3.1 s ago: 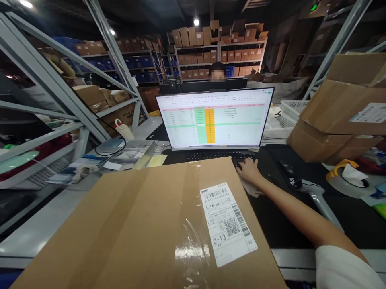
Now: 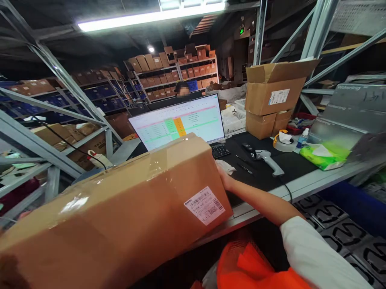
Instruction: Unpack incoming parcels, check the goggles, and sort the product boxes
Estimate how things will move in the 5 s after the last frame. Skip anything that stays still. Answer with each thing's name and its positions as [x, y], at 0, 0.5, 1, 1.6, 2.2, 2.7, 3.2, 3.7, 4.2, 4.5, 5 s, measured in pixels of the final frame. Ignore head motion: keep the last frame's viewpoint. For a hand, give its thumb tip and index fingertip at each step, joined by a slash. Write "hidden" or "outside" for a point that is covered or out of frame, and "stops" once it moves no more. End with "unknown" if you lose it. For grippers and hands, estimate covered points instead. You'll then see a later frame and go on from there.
long taped cardboard parcel: hidden hidden [167, 185] [175, 173] [168, 173] [158, 180] [155, 179] [154, 182] [150, 207] [164, 214] [171, 202]
black utility knife: [244, 161] [244, 161] [244, 161] [243, 159] [232, 153] [227, 161] [223, 157] [223, 137] [247, 149] [248, 173] [232, 158]

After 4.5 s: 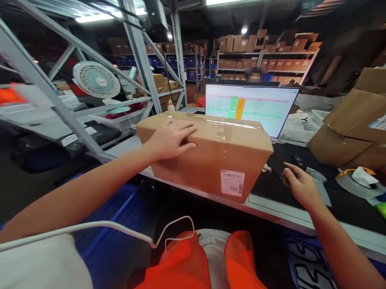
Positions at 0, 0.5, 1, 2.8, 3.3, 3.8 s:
long taped cardboard parcel: [205, 154] [210, 153] [206, 142] [218, 154] stops
black utility knife: [287, 171] [283, 144] [214, 89] [139, 112] [140, 117] [146, 114]
left hand: [195, 143]/[197, 128] [147, 115]/[157, 119] [136, 133]/[150, 117] [140, 114]/[145, 127] [143, 124]/[148, 130] [147, 120]/[153, 126]
right hand: [283, 169]/[280, 165] [279, 147]/[284, 140] [215, 89]/[221, 91] unknown

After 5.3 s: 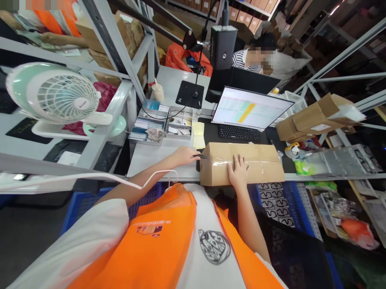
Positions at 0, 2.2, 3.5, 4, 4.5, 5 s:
long taped cardboard parcel: [241, 164] [242, 178] [240, 170] [240, 170] [238, 170] [236, 169]
black utility knife: [198, 156] [289, 167] [224, 171] [228, 170] [241, 170] [261, 169]
left hand: [199, 158]/[200, 155] [216, 176]/[205, 155] [220, 174]/[207, 153] [219, 173]/[207, 153] unknown
right hand: [230, 163]/[234, 156] [285, 162]/[281, 165] [228, 172]/[229, 171] [233, 172]/[233, 171] [247, 174]/[246, 171] [267, 172]/[264, 171]

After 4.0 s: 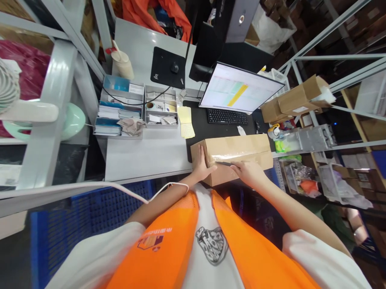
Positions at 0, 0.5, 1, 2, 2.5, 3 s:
long taped cardboard parcel: [232, 158] [235, 157] [238, 156] [239, 149] [229, 149] [236, 150]
black utility knife: [226, 164] [237, 161] [254, 157] [259, 159] [261, 152] [263, 144]
right hand: [232, 166]/[231, 164] [244, 164]/[242, 161] [259, 159]/[256, 158] [256, 158]/[256, 160] [252, 153]/[253, 153] [270, 146]/[262, 144]

